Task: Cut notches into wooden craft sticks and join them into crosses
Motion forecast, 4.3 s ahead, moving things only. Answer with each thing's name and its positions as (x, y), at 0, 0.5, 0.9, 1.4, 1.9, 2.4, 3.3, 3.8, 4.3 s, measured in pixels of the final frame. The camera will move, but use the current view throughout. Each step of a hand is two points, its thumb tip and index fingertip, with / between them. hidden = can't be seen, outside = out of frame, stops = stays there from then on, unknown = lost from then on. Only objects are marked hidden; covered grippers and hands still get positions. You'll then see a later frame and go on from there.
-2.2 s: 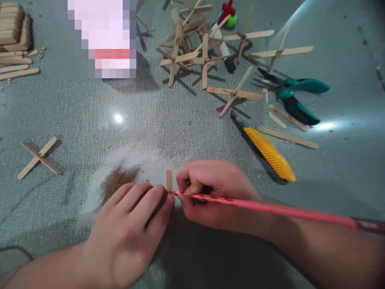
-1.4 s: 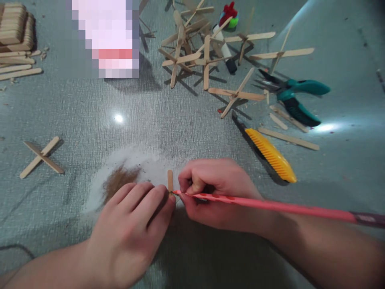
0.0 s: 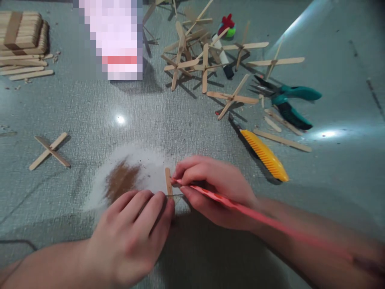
pink pencil: (257, 217) (216, 240) (221, 234) (221, 228) (221, 226) (222, 226) (263, 219) (263, 210) (263, 210)
right hand: (182, 186)/(181, 194) (183, 190)/(172, 197) (184, 189)/(168, 192) (184, 187)/(172, 194) (184, 187)/(174, 195) (186, 186)/(173, 193) (193, 191)/(187, 199) (187, 196)/(195, 205) (186, 196)/(197, 205)

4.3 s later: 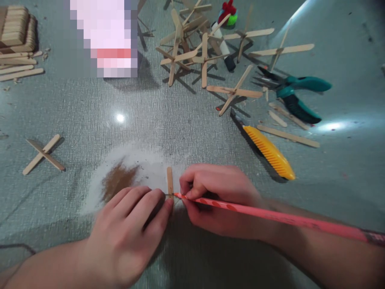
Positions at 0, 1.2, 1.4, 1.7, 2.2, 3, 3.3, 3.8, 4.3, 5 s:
pink pencil: (268, 214) (263, 211) (262, 210) (262, 210) (261, 209) (226, 241) (226, 237) (225, 232) (225, 232) (235, 229)
clear triangle ruler: (172, 197) (172, 197) (171, 197) (171, 197) (171, 198) (156, 178) (159, 176) stops
left hand: (162, 215)/(171, 204) (167, 210)/(173, 204) (168, 211)/(172, 204) (169, 209)/(173, 203) (168, 209)/(173, 202) (163, 216)/(174, 202) (161, 210)/(171, 201) (158, 208)/(171, 200) stops
right hand: (185, 199)/(196, 209) (185, 200)/(196, 208) (186, 198)/(197, 207) (184, 198)/(195, 207) (184, 197)/(197, 205) (183, 185)/(167, 183) (185, 185)/(169, 182) (186, 186)/(168, 181) (187, 187)/(169, 182) (191, 188)/(176, 187)

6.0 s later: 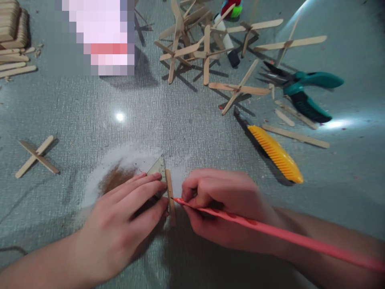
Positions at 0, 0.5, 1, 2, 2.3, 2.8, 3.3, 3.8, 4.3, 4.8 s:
pink pencil: (271, 230) (272, 231) (272, 231) (271, 231) (272, 231) (269, 225) (268, 224) (269, 221) stops
right hand: (188, 206)/(205, 215) (188, 206)/(204, 218) (189, 206)/(204, 218) (189, 207)/(206, 218) (189, 206)/(206, 216) (187, 198)/(203, 211) (188, 201)/(204, 213) stops

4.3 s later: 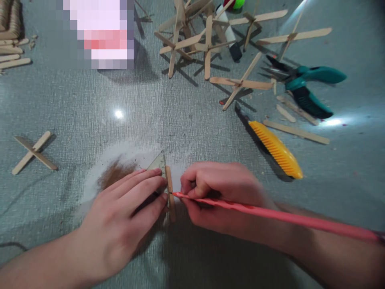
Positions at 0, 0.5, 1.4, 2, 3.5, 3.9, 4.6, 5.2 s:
pink pencil: (269, 214) (271, 213) (324, 224) (230, 106) (168, 135) stops
clear triangle ruler: (159, 173) (159, 174) (143, 178) (148, 209) (142, 204) stops
wooden craft stick: (171, 194) (171, 194) (171, 194) (166, 199) (163, 189) (163, 189) (163, 189) (162, 185)
yellow utility knife: (271, 145) (271, 145) (271, 145) (271, 145) (247, 133) (271, 138) (260, 160) hidden
left hand: (159, 211)/(167, 201) (160, 209)/(167, 202) (154, 200)/(145, 205) (134, 190)/(158, 184) (144, 181)/(146, 161) (142, 172)/(145, 157) (136, 171)/(146, 169) (137, 172)/(149, 171)
right hand: (187, 197)/(203, 208) (187, 197)/(203, 207) (192, 193)/(210, 205) (194, 167)/(199, 136) (240, 138)/(246, 134) (257, 141)/(252, 138) (273, 150)/(243, 133) (224, 225)/(225, 227)

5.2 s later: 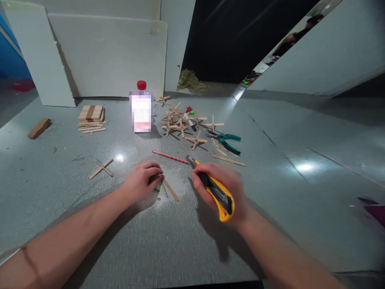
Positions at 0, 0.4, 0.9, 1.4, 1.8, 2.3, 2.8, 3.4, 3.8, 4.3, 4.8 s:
yellow utility knife: (212, 189) (213, 187) (211, 186) (208, 182) (211, 182) (212, 189) (211, 190) (208, 184) (210, 188) (214, 191) (215, 189)
left hand: (159, 177)/(164, 177) (159, 176)/(165, 176) (160, 178)/(166, 179) (161, 179)/(167, 181) (162, 180)/(167, 183) (163, 182)/(168, 184) (163, 182)/(167, 182) (162, 181)/(165, 180) (162, 178)/(165, 175) (165, 181)/(169, 177) (167, 183)/(172, 180)
right hand: (193, 177)/(193, 176) (196, 179)/(194, 175) (191, 179)/(189, 174) (187, 178)/(188, 174) (188, 177)/(184, 174) (186, 181)/(182, 178) (187, 182)/(182, 180) (186, 178)/(182, 175) (186, 182)/(180, 176) (185, 185)/(182, 181) (186, 184)/(182, 183)

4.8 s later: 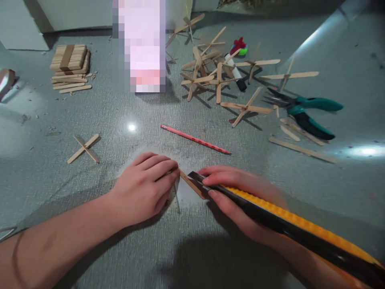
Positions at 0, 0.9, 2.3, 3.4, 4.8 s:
yellow utility knife: (283, 224) (258, 220) (246, 223) (255, 227) (249, 227)
left hand: (173, 182)/(182, 175) (175, 185)/(183, 175) (181, 193)/(180, 181) (181, 194)/(180, 180) (187, 198)/(182, 182)
right hand: (207, 189)/(202, 190) (203, 188)/(194, 188) (201, 190)/(190, 191) (207, 193)/(196, 195) (200, 191)/(188, 192)

